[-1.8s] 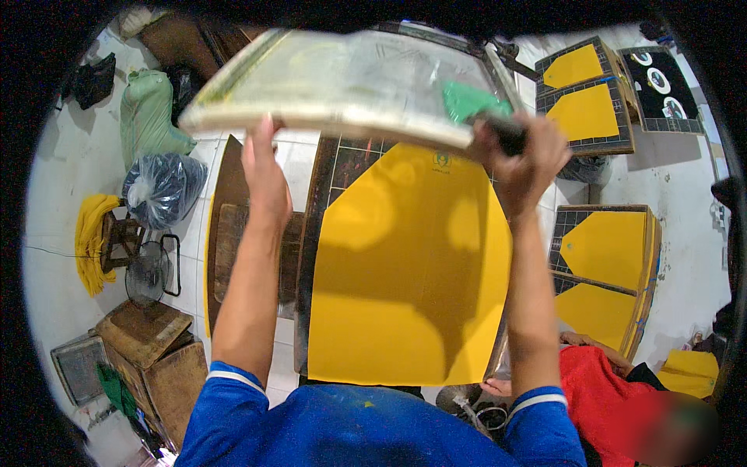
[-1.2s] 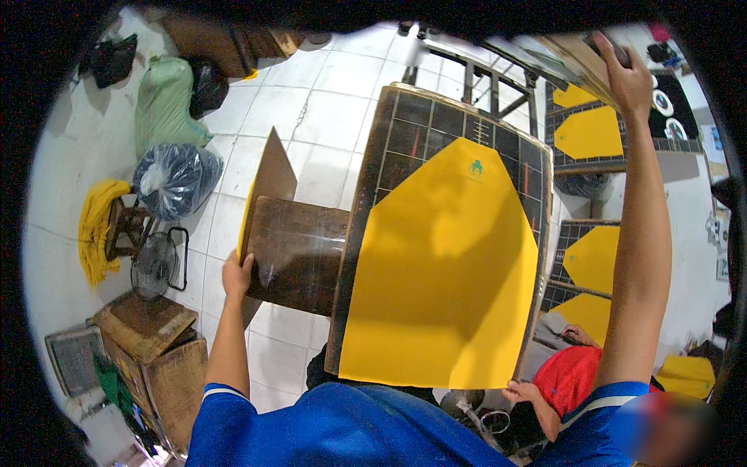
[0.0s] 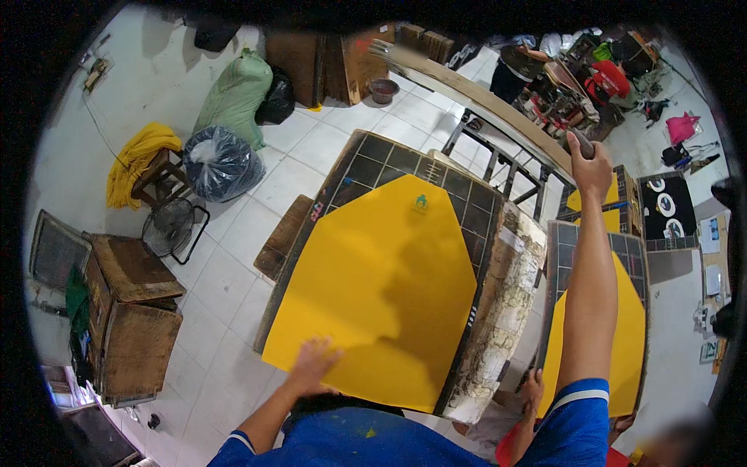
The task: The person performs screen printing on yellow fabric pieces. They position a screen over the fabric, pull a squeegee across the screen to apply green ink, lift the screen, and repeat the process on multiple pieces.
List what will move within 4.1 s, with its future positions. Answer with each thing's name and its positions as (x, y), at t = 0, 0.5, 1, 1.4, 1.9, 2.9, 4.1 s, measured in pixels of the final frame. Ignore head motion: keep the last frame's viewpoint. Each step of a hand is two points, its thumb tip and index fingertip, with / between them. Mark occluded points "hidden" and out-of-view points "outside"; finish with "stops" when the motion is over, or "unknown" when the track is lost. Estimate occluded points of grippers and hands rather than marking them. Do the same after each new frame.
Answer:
wooden screen printing frame: (479, 103) (474, 100) (564, 156) hidden hidden (475, 90) (502, 100)
squeegee: (582, 145) (577, 145) hidden hidden hidden (583, 136) (578, 130)
grid board with yellow fabric: (379, 278) (392, 270) (434, 294) (439, 297) (440, 291) (443, 283) (459, 295)
left hand: (330, 377)/(333, 348) (279, 319)/(267, 331) (321, 323)/(303, 323) (328, 356)/(308, 334) (331, 355)/(310, 335) (359, 330)/(346, 288) (361, 349)/(347, 289)
right hand: (569, 134)/(587, 146) (565, 135)/(582, 147) (571, 132)/(589, 139) (574, 122)/(590, 124) (579, 121)/(594, 128) (572, 128)/(591, 141) (564, 120)/(583, 133)

